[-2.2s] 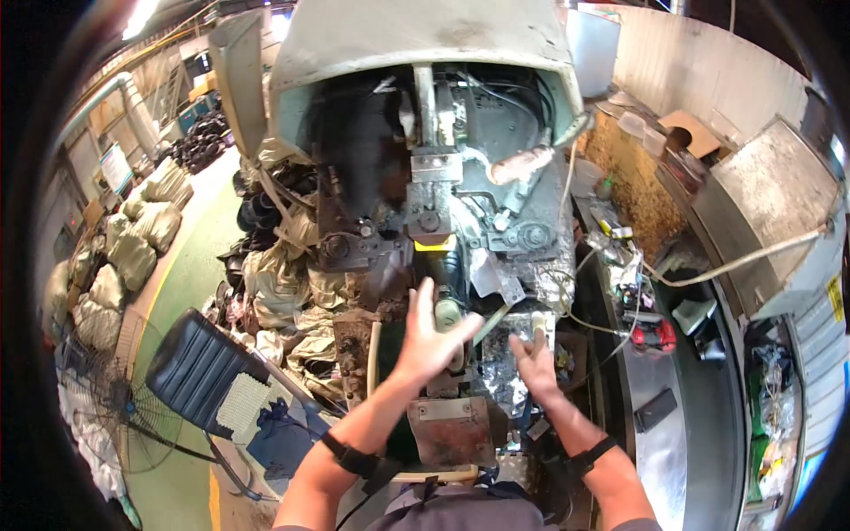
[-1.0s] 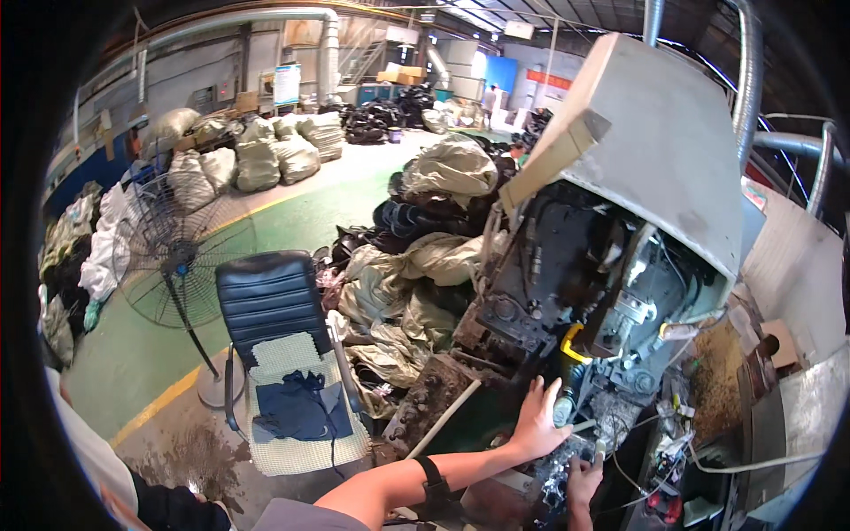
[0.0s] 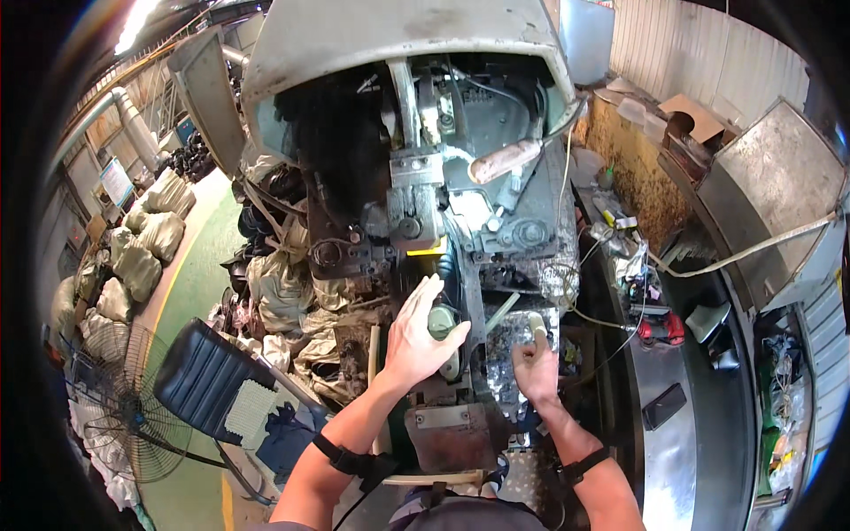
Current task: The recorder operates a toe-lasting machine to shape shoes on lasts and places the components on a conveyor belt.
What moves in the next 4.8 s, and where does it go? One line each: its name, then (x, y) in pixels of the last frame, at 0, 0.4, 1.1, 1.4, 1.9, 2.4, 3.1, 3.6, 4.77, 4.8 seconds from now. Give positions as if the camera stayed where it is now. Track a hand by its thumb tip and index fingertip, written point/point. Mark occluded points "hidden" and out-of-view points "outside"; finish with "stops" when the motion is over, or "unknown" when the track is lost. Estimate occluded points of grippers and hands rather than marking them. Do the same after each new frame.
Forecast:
black leather shoe on a green last: (445, 295) (445, 295) (444, 294) (439, 388) (605, 482) outside hidden hidden hidden hidden
black leather shoe upper: (724, 352) (724, 352) (724, 352) (724, 352) (724, 352) (724, 352) (724, 352) (735, 384) (678, 527) (679, 529)
pale green shoe last: (705, 321) (705, 321) (705, 321) (705, 321) (705, 321) (705, 321) (705, 321) (705, 321) (716, 443) (713, 451)
left hand: (460, 327)/(437, 284) (361, 424)/(352, 410) (386, 335)/(374, 306) (433, 362)/(436, 312) (586, 402)/(592, 397) (646, 452)/(644, 448) (683, 414)/(688, 395) (718, 412)/(718, 406) (678, 459)/(688, 463) (673, 473)/(683, 477)
right hand: (518, 348)/(534, 330) (517, 344)/(533, 333) (441, 346)/(484, 300) (475, 481)/(519, 420) outside/(619, 508) outside (625, 497)/(645, 486) (658, 522)/outside outside outside

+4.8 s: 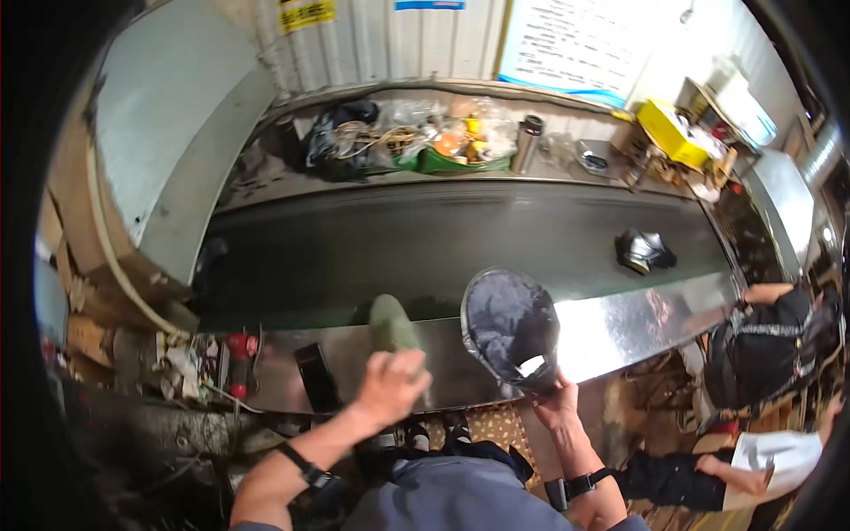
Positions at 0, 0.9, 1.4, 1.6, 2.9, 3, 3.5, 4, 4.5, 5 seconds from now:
black leather shoe upper: (511, 331) (436, 370) (442, 386) (435, 403) outside stops
pale green shoe last: (393, 335) (461, 393) (477, 411) (480, 436) outside outside outside stops
left hand: (410, 388)/(420, 375) (390, 318)/(389, 331) (410, 343)/(395, 348) (390, 361)/(385, 367) outside outside outside outside outside outside
right hand: (561, 365)/(541, 363) (462, 428)/(501, 364) (476, 438)/(483, 392) (494, 454)/(492, 393) outside outside outside outside (281, 482)/(275, 451) (261, 505)/(251, 469)

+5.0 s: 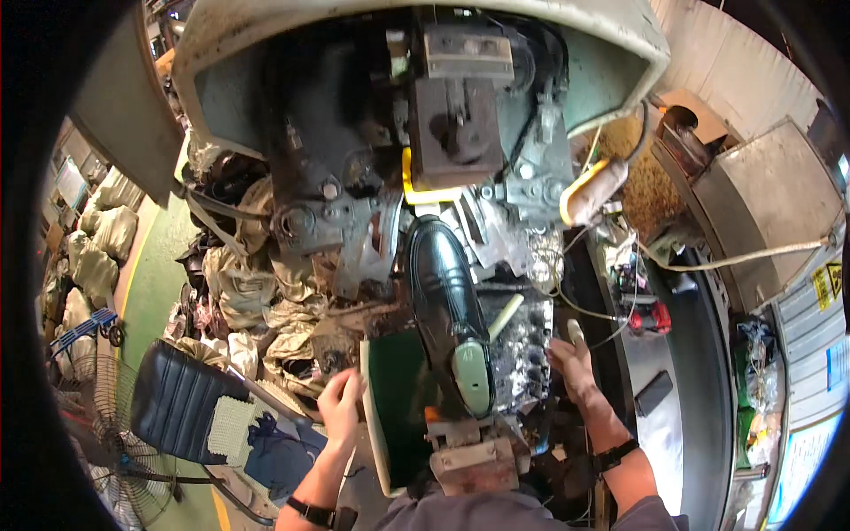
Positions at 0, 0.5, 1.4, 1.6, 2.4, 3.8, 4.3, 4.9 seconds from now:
black leather shoe upper: (448, 303) (446, 291) (430, 301) (429, 296) (430, 309) (453, 328) (453, 348) (575, 474)
pale green shoe last: (470, 372) (469, 347) (440, 344) (433, 341) (434, 347) (478, 364) (510, 368) outside
left hand: (354, 379)/(356, 374) (501, 357)/(439, 310) (463, 351)/(419, 306) (452, 345)/(411, 303) (448, 344)/(409, 304) (434, 437)/(436, 429) (409, 366)/(372, 325) (583, 442)/(576, 407)
right hand: (553, 346)/(571, 330) (515, 354)/(522, 341) (501, 353)/(498, 344) (506, 353)/(500, 345) (500, 354)/(496, 349) (463, 395)/(504, 333) (483, 407)/(513, 347) outside/(629, 497)

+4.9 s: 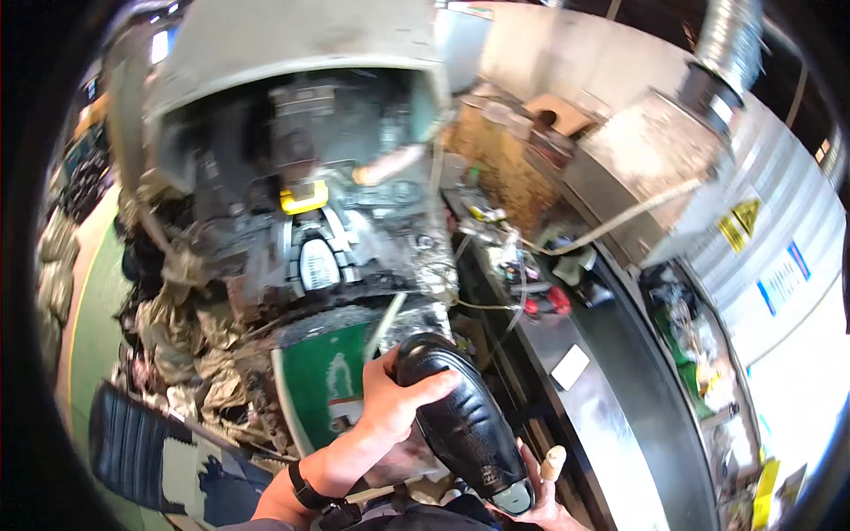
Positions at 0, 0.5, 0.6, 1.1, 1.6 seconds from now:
black leather shoe upper: (462, 418) (622, 454) (656, 466) (693, 501) (693, 501)
pale green shoe last: (511, 495) (629, 486) (656, 490) (704, 497) (704, 497)
black shoe upper with grey lining: (592, 289) (592, 289) (592, 289) (592, 289) (600, 305)
left hand: (454, 379)/(444, 353) (567, 417)/(563, 418) (556, 426)/(551, 423) (507, 390)/(500, 384) (601, 325)/(614, 314)
right hand: (486, 509)/(549, 448) (646, 469)/(650, 463) (672, 478)/(675, 477) (603, 454)/(615, 444) (605, 481)/(624, 479)

